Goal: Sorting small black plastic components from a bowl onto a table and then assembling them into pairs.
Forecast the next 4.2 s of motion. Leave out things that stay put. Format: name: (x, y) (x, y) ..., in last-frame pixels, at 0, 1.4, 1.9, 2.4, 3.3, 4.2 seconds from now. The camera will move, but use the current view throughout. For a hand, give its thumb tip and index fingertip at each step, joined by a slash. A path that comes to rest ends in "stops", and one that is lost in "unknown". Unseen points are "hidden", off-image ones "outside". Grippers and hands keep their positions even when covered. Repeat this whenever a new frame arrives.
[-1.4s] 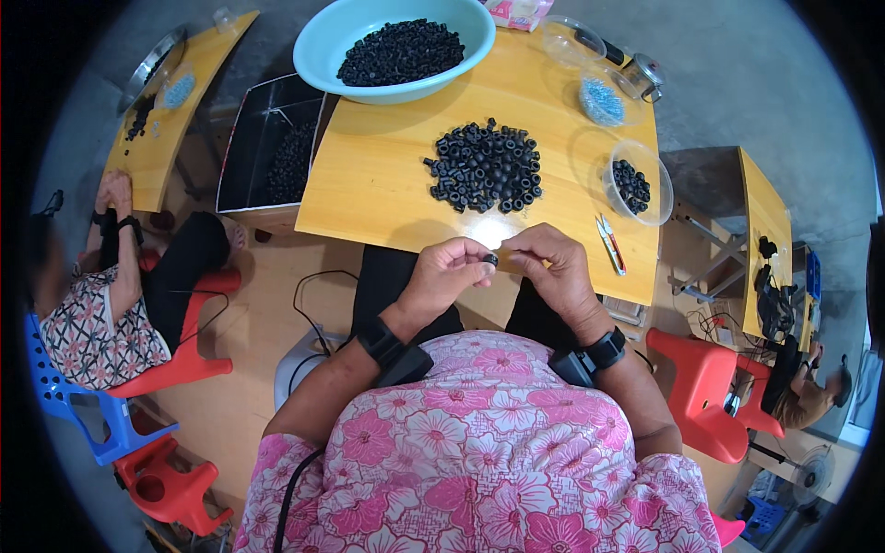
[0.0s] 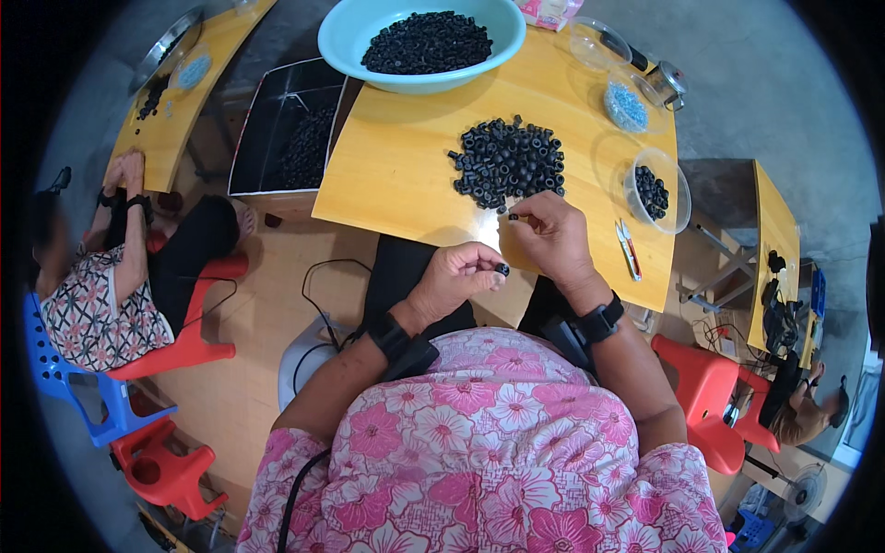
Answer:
black plastic ring cap: (502, 268) (501, 285) (506, 275) (508, 282) stops
small black plastic plug: (513, 216) (513, 275) (514, 275) (521, 274) (518, 284) (513, 284)
left hand: (498, 280)/(503, 266) (497, 295)/(503, 282) (500, 287)/(507, 273) (502, 292)/(508, 279) (502, 293)/(505, 285) (500, 291)/(503, 288)
right hand: (516, 224)/(515, 215) (516, 281)/(510, 269) (516, 282)/(508, 266) (529, 281)/(517, 267) (528, 288)/(513, 276) (518, 289)/(505, 278)

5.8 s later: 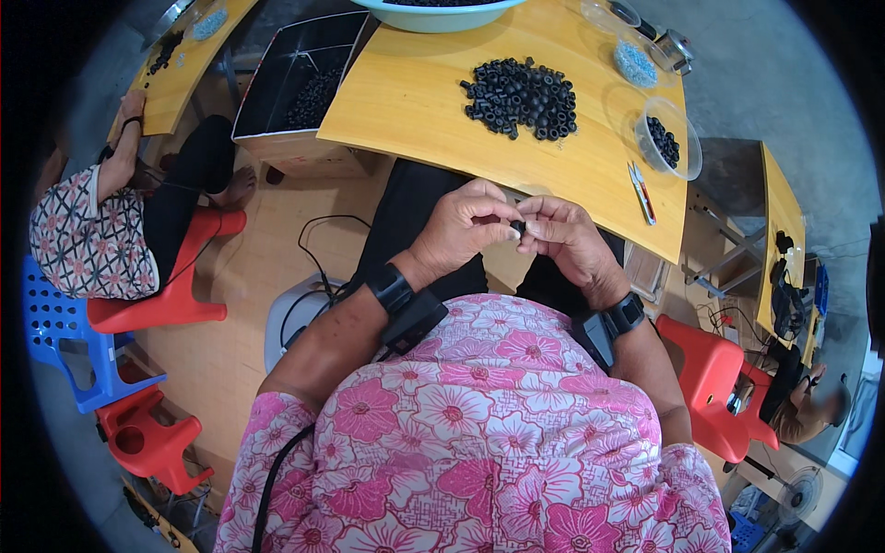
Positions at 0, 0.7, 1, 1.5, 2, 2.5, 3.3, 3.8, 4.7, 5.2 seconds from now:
black plastic ring cap: (517, 227) (518, 222) (518, 217) (517, 214) (509, 213) (685, 144) hidden hidden hidden hidden
small black plastic plug: (520, 227) (519, 222) (520, 217) (518, 214) (512, 214) (686, 144) hidden hidden hidden hidden
small black plastic plug: hidden hidden hidden hidden hidden hidden hidden (517, 144) (536, 143) (522, 133)
left hand: (508, 234)/(515, 221) (515, 235)/(525, 205) (519, 237)/(530, 198) (513, 232)/(528, 198) (516, 228)/(524, 199) (513, 217)/(524, 202) stops
right hand: (530, 220)/(517, 212) (526, 225)/(511, 223) (520, 230)/(509, 214) (519, 229)/(512, 211) (507, 225)/(501, 213) (676, 150)/(684, 139) (516, 151)/(526, 141) (519, 159)/(522, 158) (539, 159)/(546, 147) (546, 148)/(543, 137)

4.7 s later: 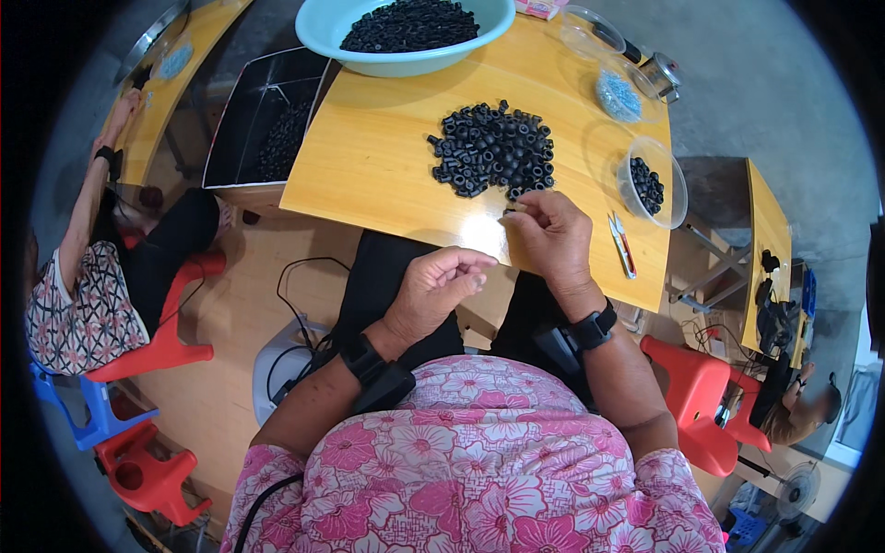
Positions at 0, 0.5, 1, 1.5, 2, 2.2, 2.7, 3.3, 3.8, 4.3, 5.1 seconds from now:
black plastic ring cap: hidden (516, 197) (503, 223) (479, 265) (481, 267) (479, 269) (481, 269) (486, 264) stops
right hand: (514, 218)/(521, 203) (521, 206)/(518, 194) (506, 238)/(506, 220) (488, 283)/(485, 259) (525, 210)/(517, 200) (516, 198)/(513, 193) (514, 203)/(515, 203) (519, 233)/(520, 230) (515, 236)/(513, 227) (502, 267)/(499, 247) (497, 257)/(498, 243)

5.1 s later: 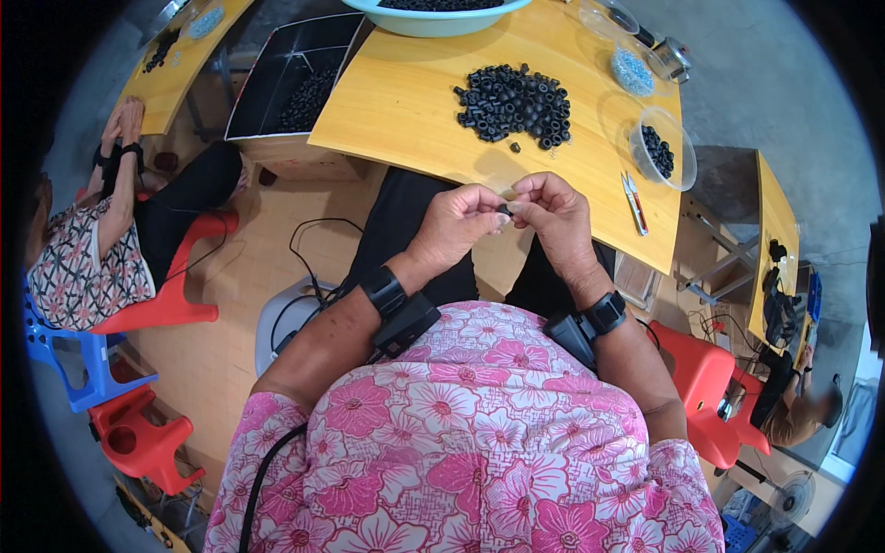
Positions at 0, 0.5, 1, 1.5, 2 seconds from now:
right hand: (515, 205)/(516, 192) (517, 205)/(514, 198) (515, 214)/(513, 208) (558, 167)/(561, 159) (514, 163)/(519, 152)

